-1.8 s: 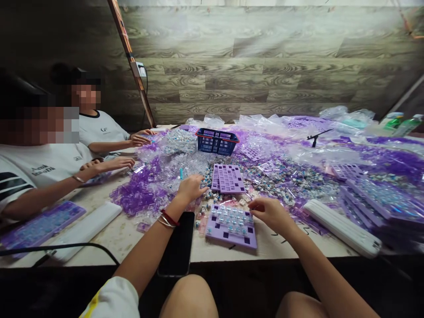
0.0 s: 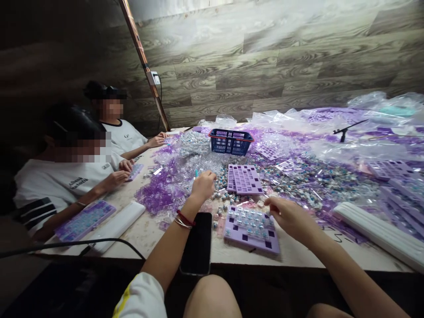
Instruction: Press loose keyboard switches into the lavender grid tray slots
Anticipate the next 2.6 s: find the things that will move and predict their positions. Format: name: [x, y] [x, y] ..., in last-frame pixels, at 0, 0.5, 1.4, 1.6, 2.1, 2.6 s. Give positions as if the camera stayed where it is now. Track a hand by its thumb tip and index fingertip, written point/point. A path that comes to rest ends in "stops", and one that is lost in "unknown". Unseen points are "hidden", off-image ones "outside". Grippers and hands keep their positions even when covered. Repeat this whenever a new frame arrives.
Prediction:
small clear keyboard switch: hidden hidden [204, 172] [219, 178] [237, 185] [242, 189]
left hand: [212, 183]/[217, 181] [192, 201]/[190, 195] [204, 176]/[202, 174] [222, 181]/[220, 177] [240, 189]/[235, 183] [246, 194]/[240, 188]
right hand: [274, 209]/[266, 208] [277, 222]/[271, 220] [273, 241]/[269, 244] [274, 240]/[267, 243] [274, 239]/[269, 242] [276, 241]/[272, 245]

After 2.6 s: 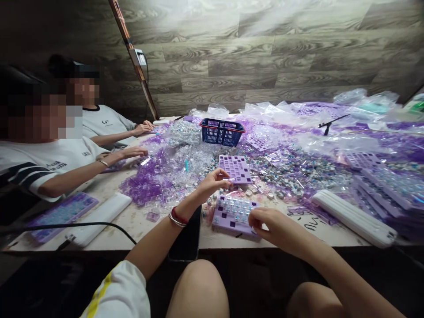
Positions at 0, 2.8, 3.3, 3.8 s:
small clear keyboard switch: [229, 179] [232, 182] [232, 184] [238, 187]
left hand: [233, 184]/[228, 178] [236, 187]/[232, 181] [236, 188]/[233, 182] [240, 191]/[236, 185]

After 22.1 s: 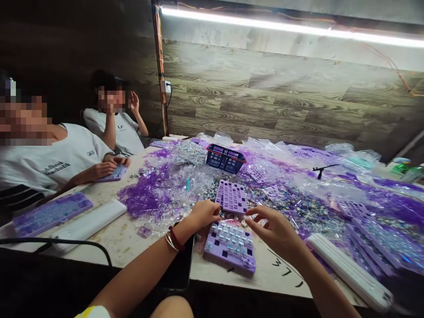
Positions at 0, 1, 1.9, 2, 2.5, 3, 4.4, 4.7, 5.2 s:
small clear keyboard switch: hidden hidden hidden hidden hidden hidden [233, 223] [233, 237] hidden
left hand: [219, 217]/[217, 215] [220, 217]/[222, 215] [221, 217]/[224, 216] [221, 217]/[224, 216] [224, 217]/[222, 216] [221, 213]/[221, 214] [235, 228]/[232, 226] [227, 209]/[225, 212] [223, 201]/[223, 204]
right hand: [248, 219]/[245, 219] [249, 258]/[251, 261] [250, 263]/[252, 260] [249, 264]/[252, 261] [248, 262]/[250, 257] [250, 265]/[257, 262] [233, 231]/[230, 231] [235, 241]/[232, 240] [226, 251]/[220, 253]

